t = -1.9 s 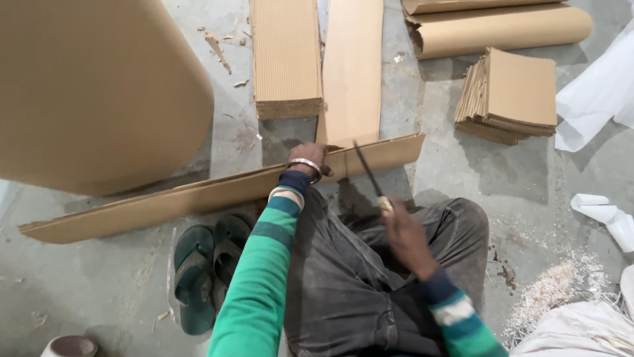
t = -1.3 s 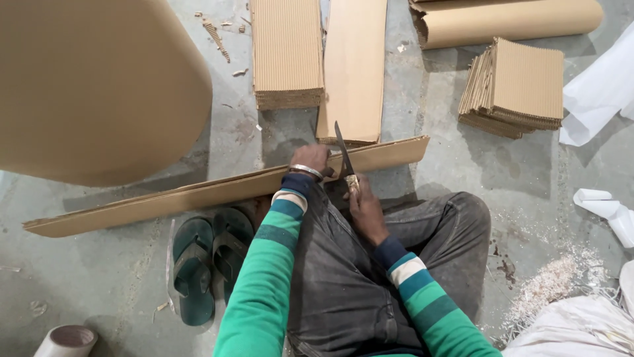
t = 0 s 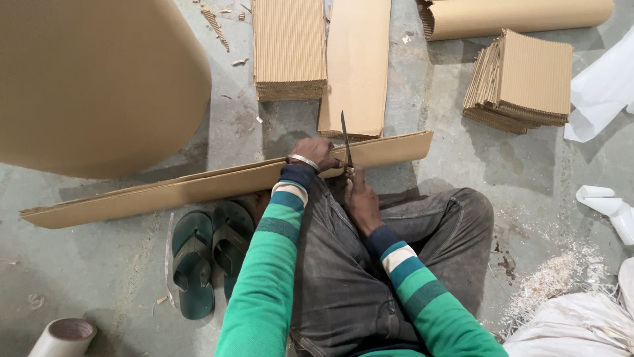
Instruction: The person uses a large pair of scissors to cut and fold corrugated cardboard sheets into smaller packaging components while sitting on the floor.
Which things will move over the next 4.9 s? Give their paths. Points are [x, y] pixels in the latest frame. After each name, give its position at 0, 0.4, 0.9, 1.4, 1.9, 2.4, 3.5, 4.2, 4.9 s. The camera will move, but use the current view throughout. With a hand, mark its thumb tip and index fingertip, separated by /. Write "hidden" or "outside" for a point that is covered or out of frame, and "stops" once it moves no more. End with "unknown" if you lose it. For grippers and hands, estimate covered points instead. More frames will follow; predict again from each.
knife with pale handle: [349, 157] [352, 163] [352, 154] [351, 148] [352, 142] [349, 144] [348, 150] [358, 178] [358, 176]
bundle of long corrugated cardboard strips: [216, 185] [216, 184] [218, 183] [218, 182] [213, 182] [199, 179] stops
left hand: [343, 163]/[326, 153] [345, 162]/[329, 151] [340, 158]/[333, 150] [342, 157]/[333, 151] [346, 156]/[338, 151] [346, 159]/[339, 153] stops
right hand: [349, 181]/[354, 165] [353, 187]/[363, 169] [358, 186]/[365, 161] [356, 174]/[361, 161] [358, 176]/[364, 155] [358, 173]/[362, 163] [355, 182]/[358, 178] [363, 201]/[366, 189] [361, 197]/[364, 189]

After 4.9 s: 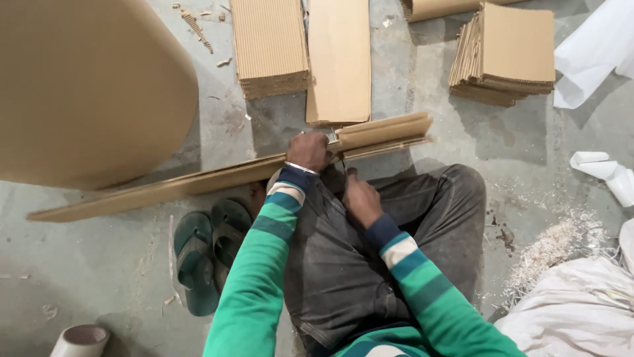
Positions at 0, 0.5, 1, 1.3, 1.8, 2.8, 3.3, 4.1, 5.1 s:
knife with pale handle: [345, 168] [340, 164] [346, 173] [344, 166] [342, 168] [348, 189] [343, 174] [345, 174] [353, 184]
bundle of long corrugated cardboard strips: [186, 185] [183, 185] [184, 187] [181, 182] [181, 183] [177, 178] [179, 184] [183, 179] [185, 171]
bunch of square cardboard offcuts: [384, 136] [385, 143] [383, 134] [386, 142] [384, 137] [387, 148] [385, 149] [388, 143] [396, 159]
right hand: [350, 189]/[352, 180] [340, 179]/[343, 176] [352, 193]/[354, 185] [349, 183]/[351, 176] [342, 185]/[343, 181] [356, 206]/[360, 202] [347, 188]/[349, 189] [347, 186]/[348, 178] [359, 202]/[362, 202]

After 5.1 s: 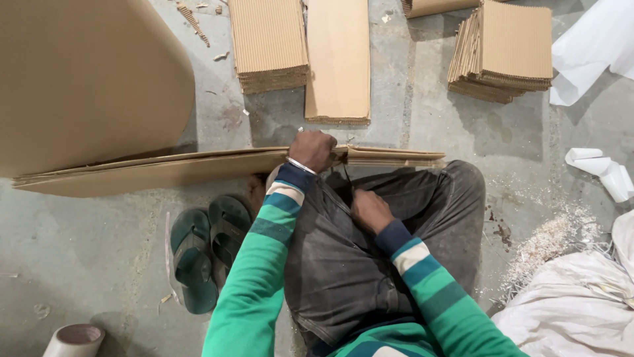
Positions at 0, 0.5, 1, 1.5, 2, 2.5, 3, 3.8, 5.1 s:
knife with pale handle: [350, 182] [346, 165] [336, 152] [338, 160] [341, 170] [341, 165] [341, 125] [341, 166] [314, 153]
bundle of long corrugated cardboard strips: [180, 170] [177, 173] [178, 173] [181, 174] [176, 178] [187, 179] [164, 191] [162, 207] [96, 232]
bunch of square cardboard offcuts: [393, 157] [389, 141] [388, 147] [364, 126] stops
left hand: [332, 152]/[327, 149] [333, 156]/[327, 151] [332, 161]/[325, 157] [333, 159]/[329, 157] [320, 142]/[320, 144] [320, 148]/[320, 149] [292, 165]/[292, 150] [277, 202]/[286, 183] [220, 304]/[226, 260]
right hand: [356, 200]/[359, 200] [346, 186]/[350, 186] [334, 165]/[336, 155] [338, 156]/[338, 160] [345, 181]/[349, 177] [343, 177]/[350, 174] [348, 157]/[348, 132] [364, 181]/[360, 142] [313, 209]/[304, 181]

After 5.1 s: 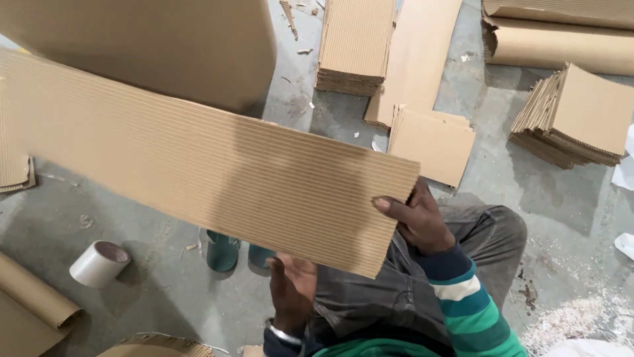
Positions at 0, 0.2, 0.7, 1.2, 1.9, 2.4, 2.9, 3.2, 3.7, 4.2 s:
bundle of long corrugated cardboard strips: [198, 164] [187, 180] [204, 79] [362, 37] outside [363, 13] [363, 16] stops
left hand: [271, 261]/[279, 227] [277, 248]/[287, 222] [321, 234]/[318, 219] [341, 169]/[336, 148] [359, 161]/[345, 147] [359, 163]/[346, 153] stops
right hand: [381, 203]/[378, 176] [398, 221]/[396, 196] [428, 241]/[423, 217] [412, 220]/[408, 203] [406, 30]/[403, 20] [388, 54]/[384, 50] [386, 57]/[383, 52] [385, 57]/[383, 53] [382, 60]/[386, 59] [380, 83]/[391, 64]

